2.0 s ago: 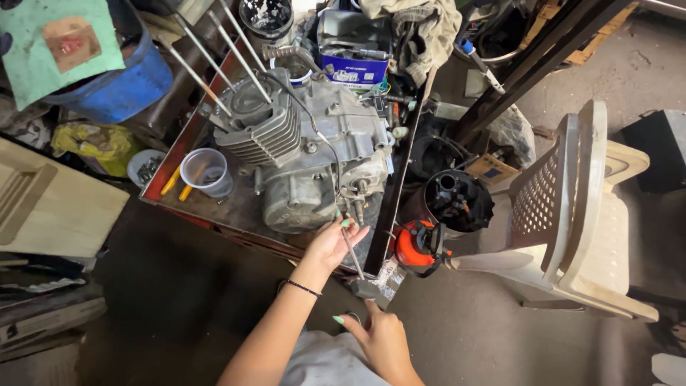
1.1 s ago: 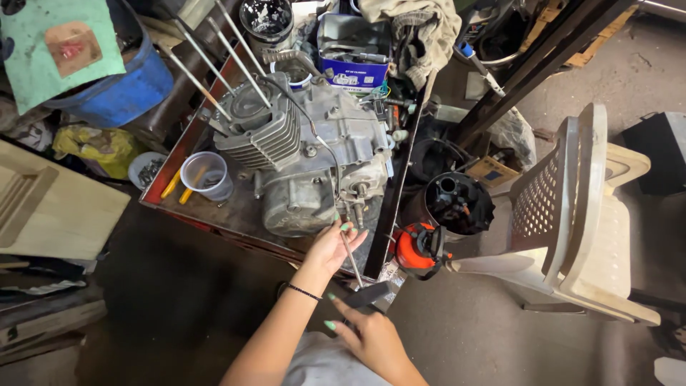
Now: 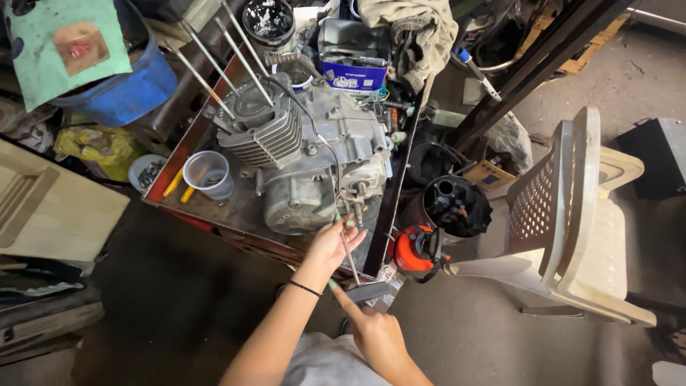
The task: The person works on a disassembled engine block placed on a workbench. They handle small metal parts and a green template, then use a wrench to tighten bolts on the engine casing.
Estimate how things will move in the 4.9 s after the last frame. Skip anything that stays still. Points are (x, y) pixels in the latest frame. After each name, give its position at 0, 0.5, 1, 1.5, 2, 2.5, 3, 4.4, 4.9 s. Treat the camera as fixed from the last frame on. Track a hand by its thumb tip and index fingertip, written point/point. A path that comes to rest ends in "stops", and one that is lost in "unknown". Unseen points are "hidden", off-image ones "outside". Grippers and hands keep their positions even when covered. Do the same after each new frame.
right hand: (351, 320)/(337, 288) (358, 306)/(380, 268) (367, 313)/(380, 287) (340, 327)/(357, 307) (325, 337)/(331, 290) (347, 320)/(379, 282) (342, 325)/(363, 315) (341, 327)/(377, 276) (333, 335)/(350, 307)

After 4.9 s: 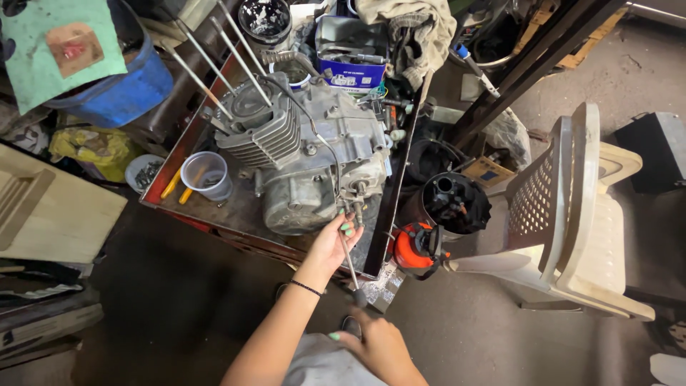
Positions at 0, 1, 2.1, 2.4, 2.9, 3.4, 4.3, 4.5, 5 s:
T-handle socket wrench with black grip: (350, 265) (350, 266) (347, 268) (354, 269) (351, 268) (348, 268) (351, 273) (353, 273) (361, 277)
right hand: (334, 337)/(350, 308) (333, 338)/(343, 299) (331, 339)/(344, 291) (344, 329)/(372, 314) (335, 339)/(358, 323) (334, 337)/(347, 289) (351, 312)/(359, 284) (355, 317)/(361, 288) (369, 323)/(372, 297)

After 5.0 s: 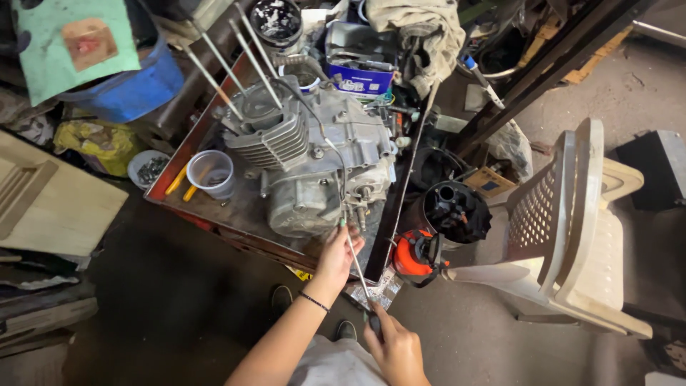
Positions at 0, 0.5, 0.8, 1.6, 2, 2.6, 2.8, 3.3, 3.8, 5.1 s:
T-handle socket wrench with black grip: (362, 281) (350, 297) (340, 280) (333, 268) (332, 253) (359, 257) (365, 262) (396, 296) (412, 319) (424, 339)
small metal bolt: hidden (291, 235) (217, 209) hidden hidden hidden hidden hidden hidden hidden
short metal bolt: hidden hidden hidden hidden hidden hidden hidden (266, 238) hidden (341, 209)
left hand: (346, 226)/(353, 225) (275, 238)/(277, 234) (214, 213)/(214, 206) (195, 166)/(190, 159) (203, 184)/(192, 171) (214, 204)/(215, 202) (218, 203)/(222, 201) (267, 243)/(265, 242) (341, 270)/(343, 264) (343, 216)/(345, 213)
right hand: (368, 327)/(373, 302) (373, 341)/(375, 329) (369, 322)/(370, 307) (360, 306)/(368, 290) (360, 292)/(360, 279) (388, 304)/(396, 290) (394, 310)/(393, 297) (424, 345)/(428, 317) (438, 369)/(438, 343) (446, 379)/(447, 351)

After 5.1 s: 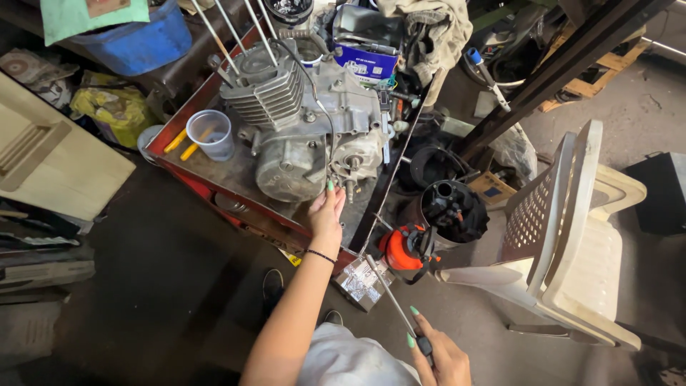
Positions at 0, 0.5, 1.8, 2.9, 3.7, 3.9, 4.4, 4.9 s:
T-handle socket wrench with black grip: (394, 302) (392, 300) (355, 237) (336, 223) (334, 225) stops
left hand: (331, 186)/(335, 186) (328, 186)/(334, 186) (335, 211)/(348, 213) (333, 208)/(345, 206) (334, 213)/(339, 214) (334, 212)/(341, 210) stops
right hand: (411, 342)/(416, 316) (410, 339)/(412, 312) (365, 279)/(369, 262) (340, 255)/(321, 229) (333, 258)/(358, 237) (331, 244)/(311, 275) (331, 260)/(352, 251) (332, 269)/(355, 239)

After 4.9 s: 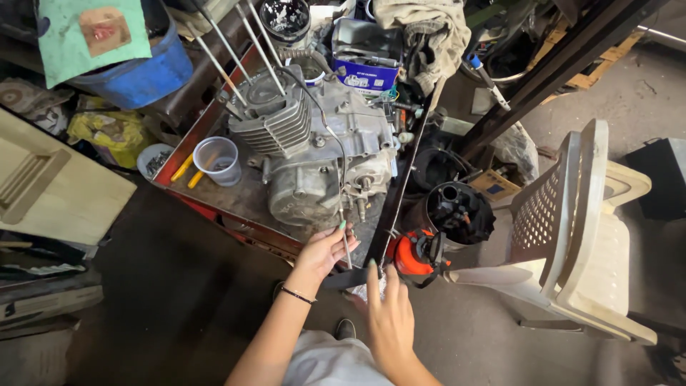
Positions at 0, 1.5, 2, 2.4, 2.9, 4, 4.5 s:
right hand: (352, 295)/(373, 265) (343, 286)/(353, 284) (350, 289)/(378, 261) (350, 280)/(329, 308) (349, 281)/(356, 282) (347, 296)/(370, 268) (341, 287)/(366, 266)

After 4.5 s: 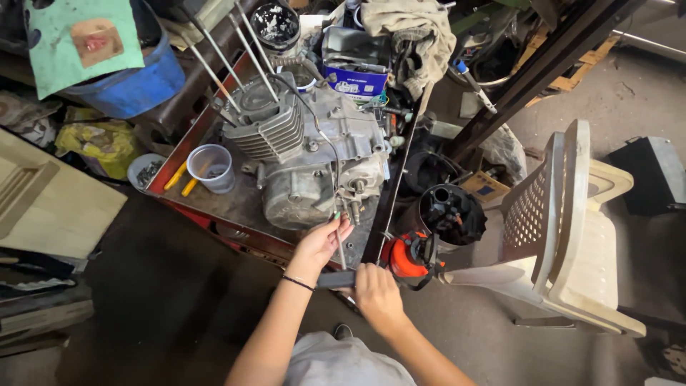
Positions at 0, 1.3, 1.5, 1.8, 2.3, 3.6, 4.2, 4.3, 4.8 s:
left hand: (340, 220)/(344, 217) (340, 228)/(345, 230) (340, 227)/(345, 228) (340, 227)/(344, 228) (341, 229)/(344, 231) (323, 221)/(319, 242) (331, 241)/(340, 248) (331, 238)/(340, 249) (343, 229)/(348, 247)
right hand: (338, 288)/(362, 266) (349, 281)/(364, 271) (329, 284)/(354, 281) (332, 299)/(321, 279) (332, 284)/(340, 281) (341, 297)/(344, 280) (331, 297)/(340, 276) (332, 294)/(340, 274) (334, 287)/(344, 271)

